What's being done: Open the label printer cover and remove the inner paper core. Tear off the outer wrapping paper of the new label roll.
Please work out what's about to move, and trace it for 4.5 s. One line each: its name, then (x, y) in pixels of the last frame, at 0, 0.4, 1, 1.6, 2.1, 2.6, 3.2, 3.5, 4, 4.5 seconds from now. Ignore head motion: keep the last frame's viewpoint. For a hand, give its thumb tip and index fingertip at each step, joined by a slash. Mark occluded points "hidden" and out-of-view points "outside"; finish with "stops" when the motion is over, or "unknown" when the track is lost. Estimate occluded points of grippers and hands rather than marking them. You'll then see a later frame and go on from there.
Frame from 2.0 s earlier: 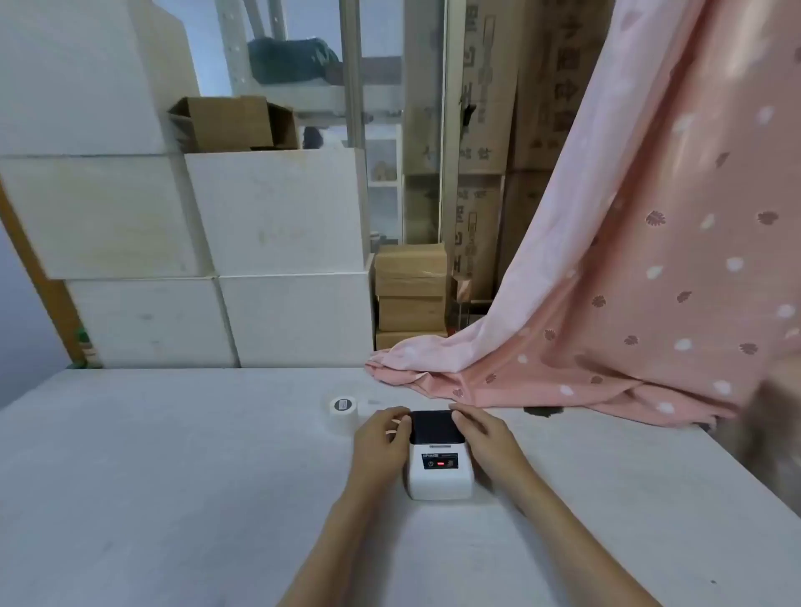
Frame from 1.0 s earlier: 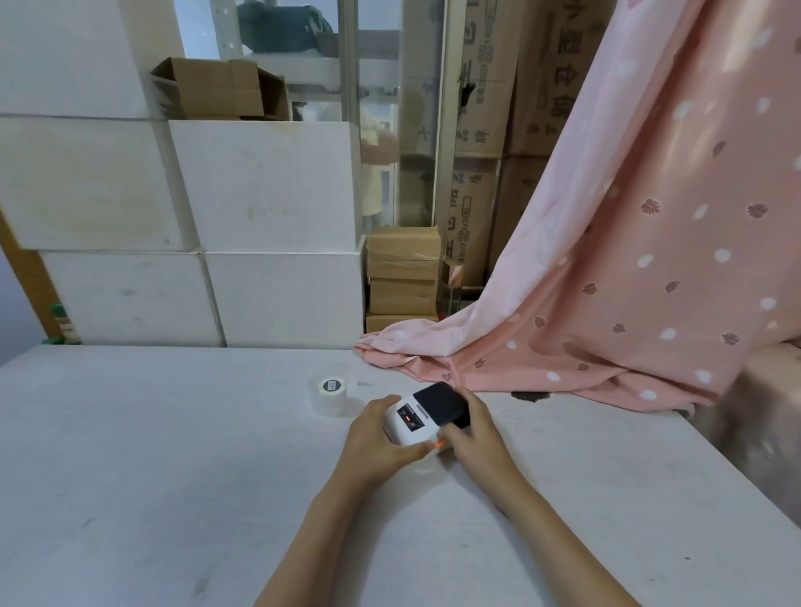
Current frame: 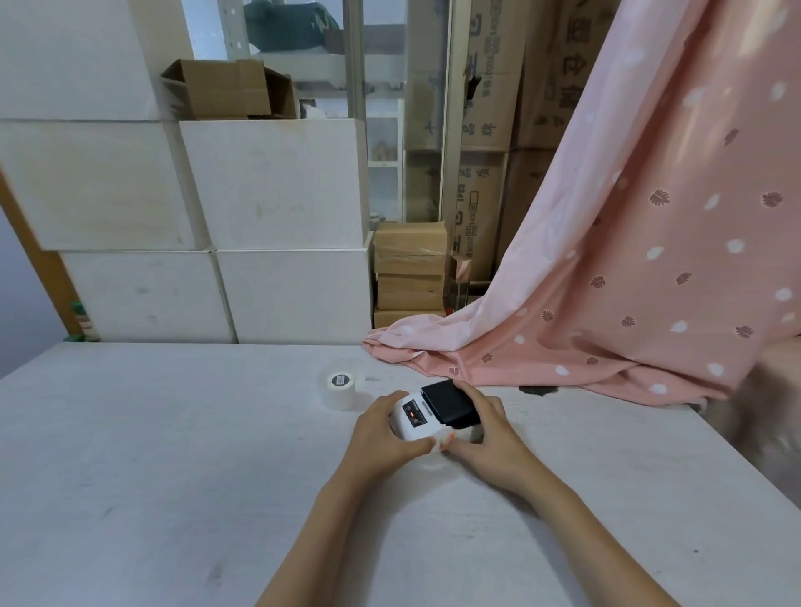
white label printer with black lid: (434, 413) (440, 426) (450, 430) (445, 430) (450, 427) (453, 438) (449, 425) (449, 425) (443, 429) (443, 429)
small white paper core: hidden hidden (447, 420) (447, 420) (447, 420) (478, 403) (508, 385) (530, 429) hidden hidden
left hand: (433, 440)/(422, 401) (428, 450)/(428, 411) (434, 450)/(431, 414) (416, 415)/(433, 410) (436, 443)/(441, 415) (433, 439)/(443, 414) (428, 438)/(434, 414) (428, 439)/(435, 416) (345, 380)/(347, 392) (355, 395)/(333, 362)
right hand: (442, 441)/(451, 377) (452, 459)/(444, 396) (493, 428)/(485, 401) (434, 423)/(446, 422) (459, 451)/(452, 374) (454, 410)/(454, 419) (509, 389)/(514, 396) (533, 435)/(546, 449) (454, 349)/(455, 337) (385, 337)/(385, 335)

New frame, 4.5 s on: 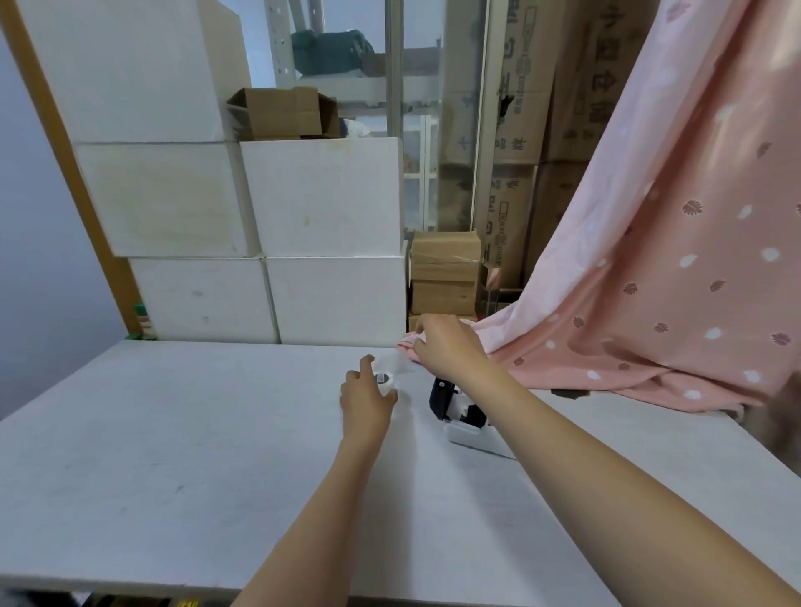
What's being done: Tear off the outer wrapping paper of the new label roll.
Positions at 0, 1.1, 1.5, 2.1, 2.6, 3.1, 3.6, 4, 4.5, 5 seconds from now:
white label roll: (382, 383) (411, 324) (453, 314) (469, 314) (471, 315) (481, 318) (499, 325) (491, 324) (500, 331) (503, 339)
left hand: (395, 392)/(373, 361) (412, 304)/(397, 315) (444, 294)/(450, 281) (476, 330)/(473, 293) (486, 332)/(472, 299) (484, 331)/(476, 305) (503, 340)/(484, 308) (499, 341)/(483, 311) (501, 346)/(489, 314) (508, 355)/(489, 321)
right hand: (425, 337)/(424, 335) (404, 339)/(416, 320) (452, 309)/(474, 327) (474, 309)/(471, 327) (466, 316)/(467, 301) (483, 323)/(484, 315) (498, 308)/(486, 326) (492, 309)/(498, 331) (503, 317)/(499, 342) (494, 334)/(494, 356)

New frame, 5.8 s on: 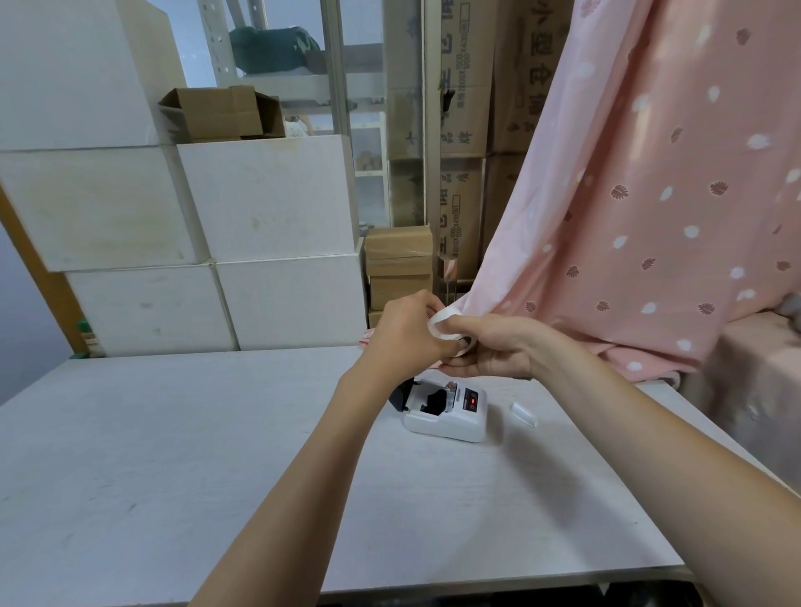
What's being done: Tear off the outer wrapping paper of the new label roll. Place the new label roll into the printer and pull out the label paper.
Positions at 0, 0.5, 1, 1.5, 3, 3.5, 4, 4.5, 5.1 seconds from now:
white label roll: (449, 328) (447, 323) (453, 323) (457, 328) (450, 328) (448, 340) (438, 376) (435, 391) (433, 398)
left hand: (464, 342)/(444, 312) (463, 333)/(443, 305) (464, 340)/(448, 308) (468, 346)/(452, 313) (449, 337)/(445, 336) (451, 352)/(450, 349) (430, 422)/(428, 394) (430, 421)/(427, 412) (428, 421)/(422, 408)
right hand: (431, 336)/(435, 341) (444, 308)/(437, 326) (438, 324)/(429, 324) (435, 335)/(436, 333) (459, 332)/(452, 326) (455, 341)/(452, 331) (439, 379)/(466, 377) (439, 392)/(438, 387) (438, 401)/(427, 382)

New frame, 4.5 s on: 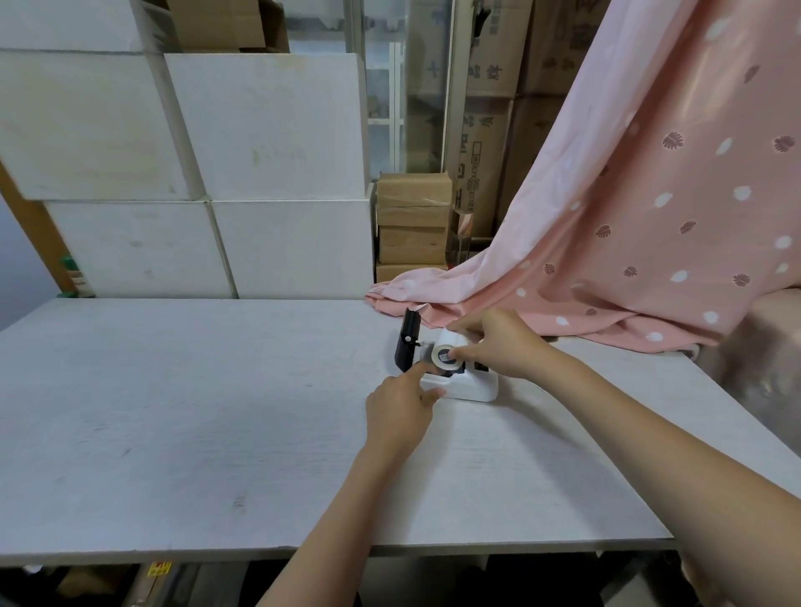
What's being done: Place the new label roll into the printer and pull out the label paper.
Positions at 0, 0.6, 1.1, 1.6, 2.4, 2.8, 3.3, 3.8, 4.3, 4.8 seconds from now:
white label printer with black lid: (456, 377) (449, 378) (450, 378) (453, 375) (456, 376) (460, 376) (463, 376) (467, 374) (468, 374) (473, 371)
left hand: (440, 381)/(438, 372) (439, 382)/(432, 367) (437, 385)/(427, 358) (437, 386)/(438, 342) (437, 390)/(445, 346) (437, 390)/(445, 347) (437, 389)/(448, 350) (415, 366)/(411, 345) (437, 380)/(416, 328) (448, 393)/(450, 341)
right hand: (452, 352)/(451, 347) (450, 361)/(438, 341) (450, 362)/(439, 339) (457, 339)/(454, 324) (483, 357)/(489, 360) (499, 362)/(507, 362) (512, 366)/(518, 366) stops

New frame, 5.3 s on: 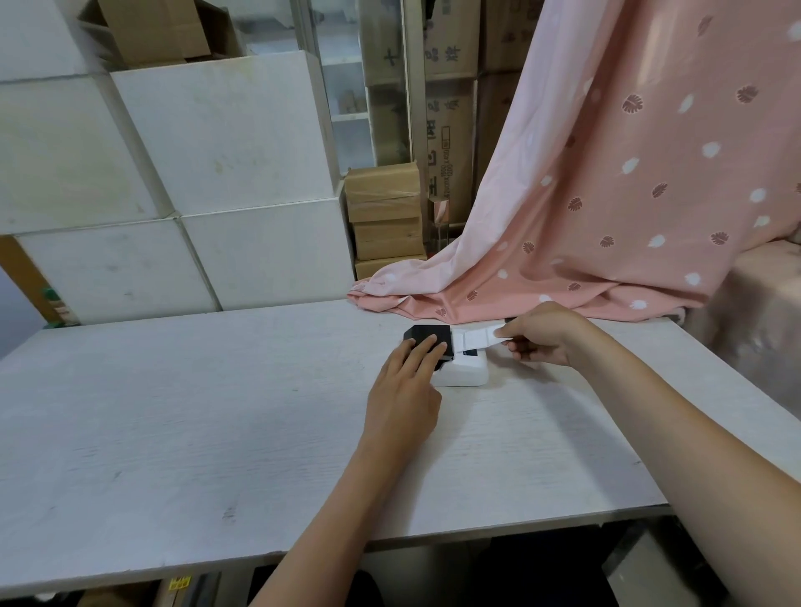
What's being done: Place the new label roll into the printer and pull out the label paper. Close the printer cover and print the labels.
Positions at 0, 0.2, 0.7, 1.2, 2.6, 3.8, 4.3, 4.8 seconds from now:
white label printer with black lid: (448, 359) (449, 359) (450, 358) (441, 361) (430, 364) stops
left hand: (421, 392)/(436, 345) (425, 395)/(436, 346) (434, 393)/(438, 348) (405, 387)/(418, 344) (408, 363)/(403, 339) (404, 366)/(419, 339) (403, 366)/(411, 333) (403, 365)/(409, 331)
right hand: (498, 342)/(508, 338) (495, 335)/(500, 332) (486, 344)/(471, 342) (485, 346)/(464, 346) (433, 359)/(424, 329) (445, 369)/(425, 336) stops

